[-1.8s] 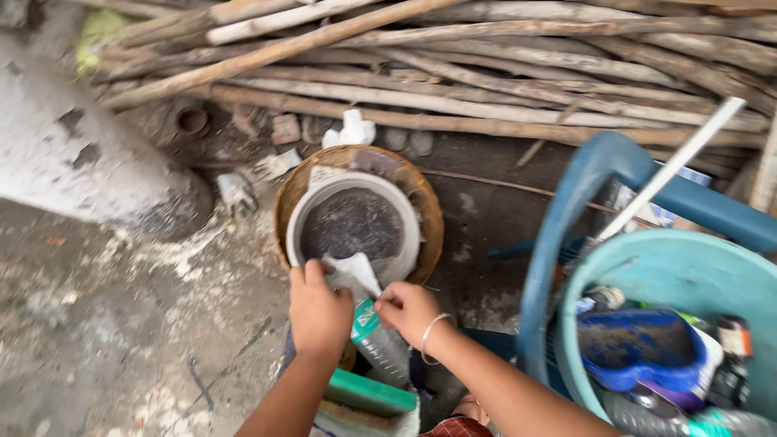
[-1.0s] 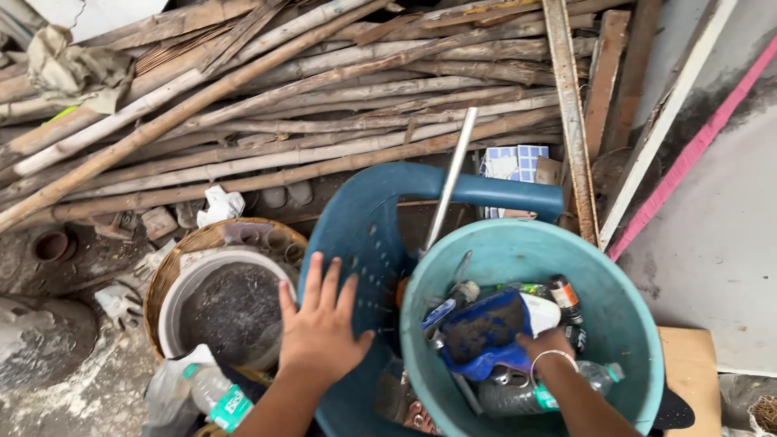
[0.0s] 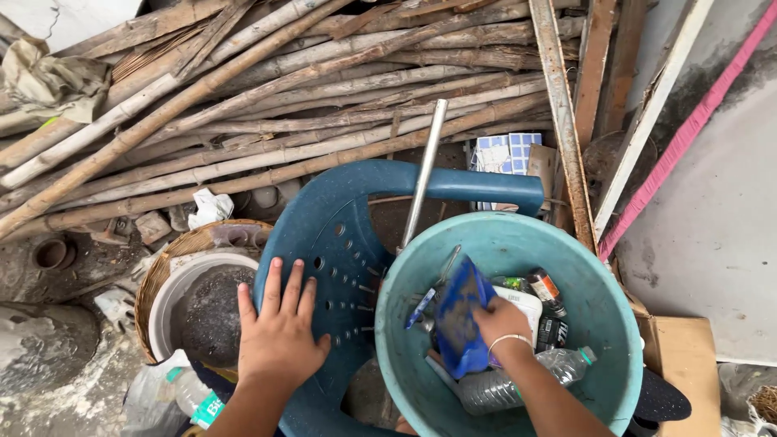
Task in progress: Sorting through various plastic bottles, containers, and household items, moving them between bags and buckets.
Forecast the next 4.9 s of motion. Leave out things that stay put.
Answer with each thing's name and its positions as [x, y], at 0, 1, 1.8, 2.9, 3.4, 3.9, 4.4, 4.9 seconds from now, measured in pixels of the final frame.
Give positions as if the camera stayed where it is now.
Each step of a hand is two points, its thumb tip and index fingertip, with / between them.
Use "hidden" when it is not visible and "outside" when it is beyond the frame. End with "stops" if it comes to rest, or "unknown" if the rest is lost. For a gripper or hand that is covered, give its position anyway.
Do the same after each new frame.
blue plastic tray: [463, 318] [323, 260] [96, 371] [168, 432] [166, 414] [196, 393] [168, 402] [193, 412]
woven sack with white lining: [170, 401] [170, 401] [170, 401] outside [204, 434] outside [196, 426] [207, 430]
left hand: [326, 339]/[308, 277] [263, 288]/[271, 267] outside/[128, 421] outside outside [158, 417]/[156, 412] [222, 423]/[227, 393] outside/[226, 436]
right hand: [475, 310]/[485, 317] [401, 274]/[397, 266] [76, 428]/[139, 338] outside/[199, 407] outside/[192, 386] [211, 429]/[221, 368] [196, 431]/[195, 367] outside/[215, 382]

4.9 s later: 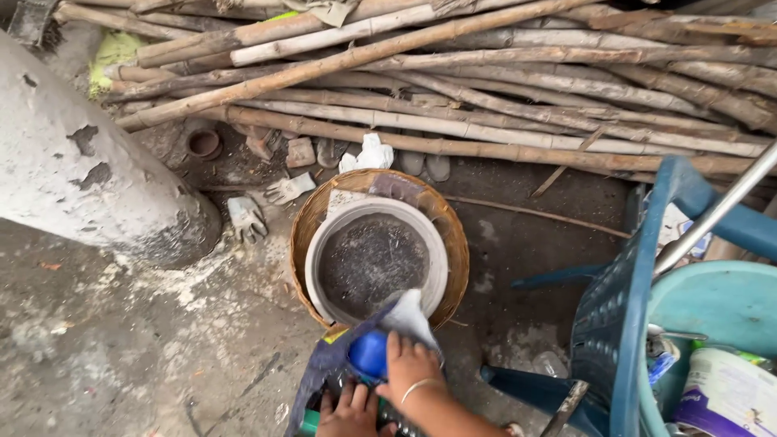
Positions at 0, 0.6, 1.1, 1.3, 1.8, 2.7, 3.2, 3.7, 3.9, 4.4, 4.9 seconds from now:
blue plastic tray: [371, 353] [394, 340] [386, 352] [386, 350] [415, 359] stops
clear bottle with green label: outside outside outside outside outside outside [731, 378] outside [526, 381] [371, 372] [343, 391]
woven sack with white lining: [362, 376] [376, 388] [380, 412] [386, 409] [422, 409] [568, 419] [568, 419] outside outside [391, 410] [375, 419]
left hand: [393, 430]/[373, 390] [374, 388]/[390, 344] [406, 400]/[407, 353] [408, 385]/[409, 348] [445, 332]/[439, 319] [725, 405]/[704, 379] [683, 348]/[673, 342] [413, 361]/[405, 354] [364, 422]/[359, 403] outside/[331, 420] outside/[316, 435]
right hand: [381, 392]/[395, 332] [414, 323]/[434, 312] [423, 350]/[429, 351] [426, 360]/[434, 363] [466, 336]/[471, 329] outside outside outside [655, 432]/[605, 353] [422, 426]/[409, 354] outside/[405, 412]

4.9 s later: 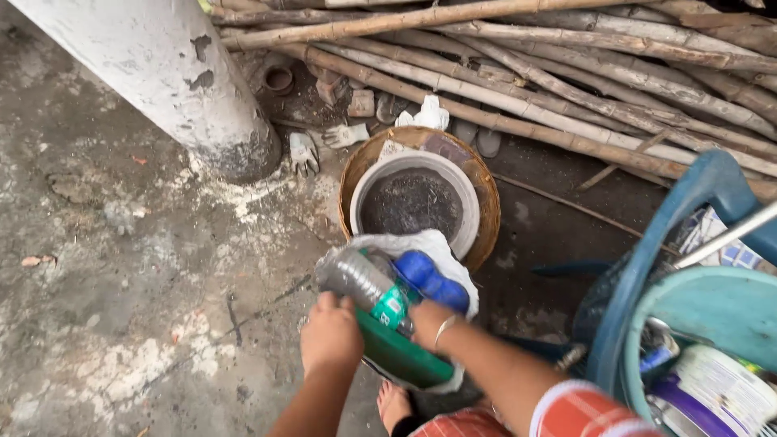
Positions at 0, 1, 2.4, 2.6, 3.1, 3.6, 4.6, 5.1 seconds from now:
white jar with purple lid: [716, 395] [716, 395] [695, 399] [697, 398] [712, 316] outside [416, 323] [421, 315]
woven sack with white lining: [395, 313] [388, 307] [412, 287] stops
left hand: [357, 331]/[344, 312] [376, 335]/[366, 290] [720, 342]/[706, 309] [718, 344]/[696, 318] [689, 329]/[659, 302] [665, 219]/[627, 231] [399, 342]/[375, 255] [422, 333]/[386, 267]
right hand: [417, 345]/[417, 324] [416, 333]/[419, 328] [716, 432]/[692, 425] [715, 427]/[704, 423] [756, 360]/[745, 363] outside [439, 267]/[431, 279] [462, 327]/[484, 331]

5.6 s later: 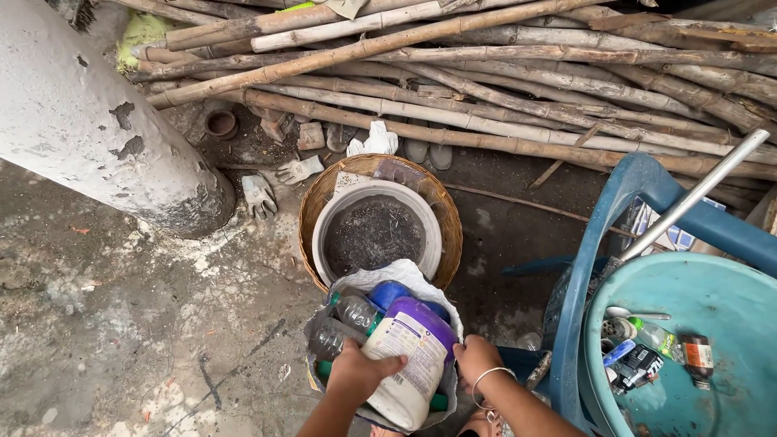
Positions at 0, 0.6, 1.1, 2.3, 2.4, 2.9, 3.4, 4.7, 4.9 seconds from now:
white jar with purple lid: [407, 361] [387, 320] [484, 233] [704, 432] outside [694, 414] stops
small brown bottle with orange label: [697, 357] [697, 357] [697, 357] [697, 357] [697, 357] [697, 357] [669, 364] [434, 304] [376, 336]
woven sack with white lining: [384, 350] [378, 369] [378, 347] [430, 289] [430, 289] [430, 289] [430, 289] [430, 289] [387, 361]
left hand: [404, 363]/[361, 349] [369, 332]/[342, 308] [355, 305]/[341, 301] [619, 340]/[605, 332] [603, 340]/[586, 334] [623, 354]/[586, 322] [653, 361]/[605, 331] [423, 293]/[397, 281] [372, 319]/[350, 319]
right hand: [453, 346]/[459, 356] [430, 313]/[454, 284] [497, 271]/[514, 260] [708, 426]/outside [710, 415]/[721, 435] [643, 377]/[685, 363] [637, 363]/[647, 366] [468, 314]/[467, 313] [437, 372]/[464, 355]

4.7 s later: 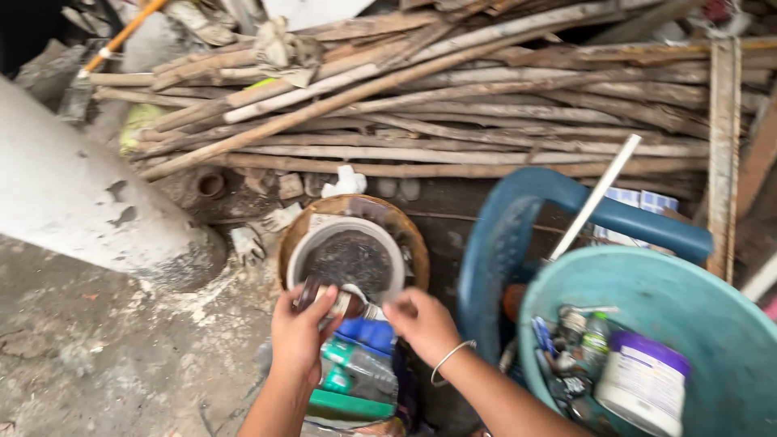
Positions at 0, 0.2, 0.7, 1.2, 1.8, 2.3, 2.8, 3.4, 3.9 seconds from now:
small brown bottle with orange label: [334, 301] [310, 341] [360, 369] [354, 364] [356, 380] [363, 390] stops
small bottle with black label: [571, 386] [571, 386] [571, 386] [571, 386] [571, 386] [571, 386] [571, 386] [535, 393] [550, 364]
woven sack with white lining: [346, 382] [334, 368] [333, 363] [320, 362] [320, 361] [328, 363] [331, 328] stops
left hand: [334, 295]/[318, 289] [312, 328]/[296, 332] [353, 375]/[348, 379] [337, 377]/[333, 350] [336, 397]/[346, 377] [379, 277]/[378, 273] [524, 292]/[525, 287] [542, 331]/[538, 319] [534, 323]/[530, 318]
right hand: [385, 311]/[392, 311] [379, 371]/[406, 353] [414, 396]/[424, 398] [376, 379]/[405, 371] [380, 379]/[385, 383] [400, 351]/[401, 356] [569, 351]/[567, 364] [529, 384]/[543, 373] [539, 358]/[542, 351]

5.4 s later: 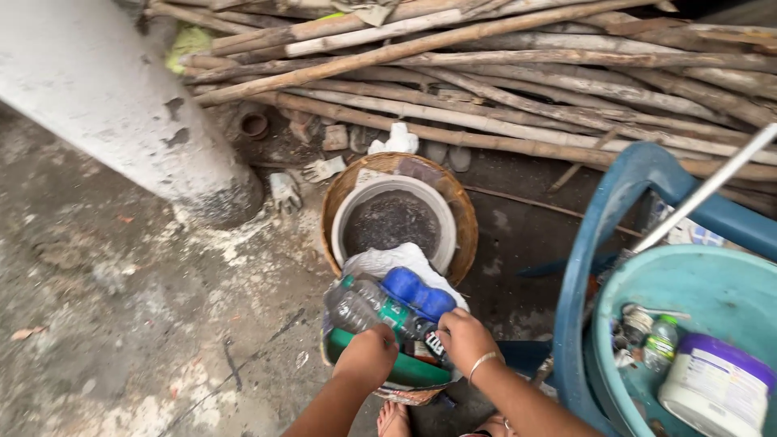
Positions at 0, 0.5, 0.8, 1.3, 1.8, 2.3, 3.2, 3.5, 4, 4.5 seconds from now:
small bottle with black label: [431, 340] [439, 335] [437, 335] [433, 340] [457, 333] stops
small shiny metal container: [631, 409] [631, 409] [631, 409] [631, 409] [631, 409] [631, 409] hidden hidden [692, 340] [669, 288]
woven sack with white lining: [391, 325] [387, 323] [384, 324] [374, 321] [389, 317] [410, 296] stops
left hand: [394, 347]/[390, 341] [424, 341]/[416, 314] [429, 347]/[414, 321] [429, 343]/[407, 331] [438, 295]/[430, 301] [659, 281]/[645, 280] [607, 347]/[590, 341] [607, 345]/[591, 342] [622, 335]/[612, 338] [633, 334]/[581, 276]
right hand: [434, 341]/[442, 338] [454, 355]/[462, 362] [446, 360]/[456, 368] [432, 362]/[443, 371] [458, 332]/[470, 341] [653, 341]/[646, 346] [591, 408]/[589, 394] [585, 406]/[598, 390] [683, 339]/[661, 329] [655, 281]/[632, 273]

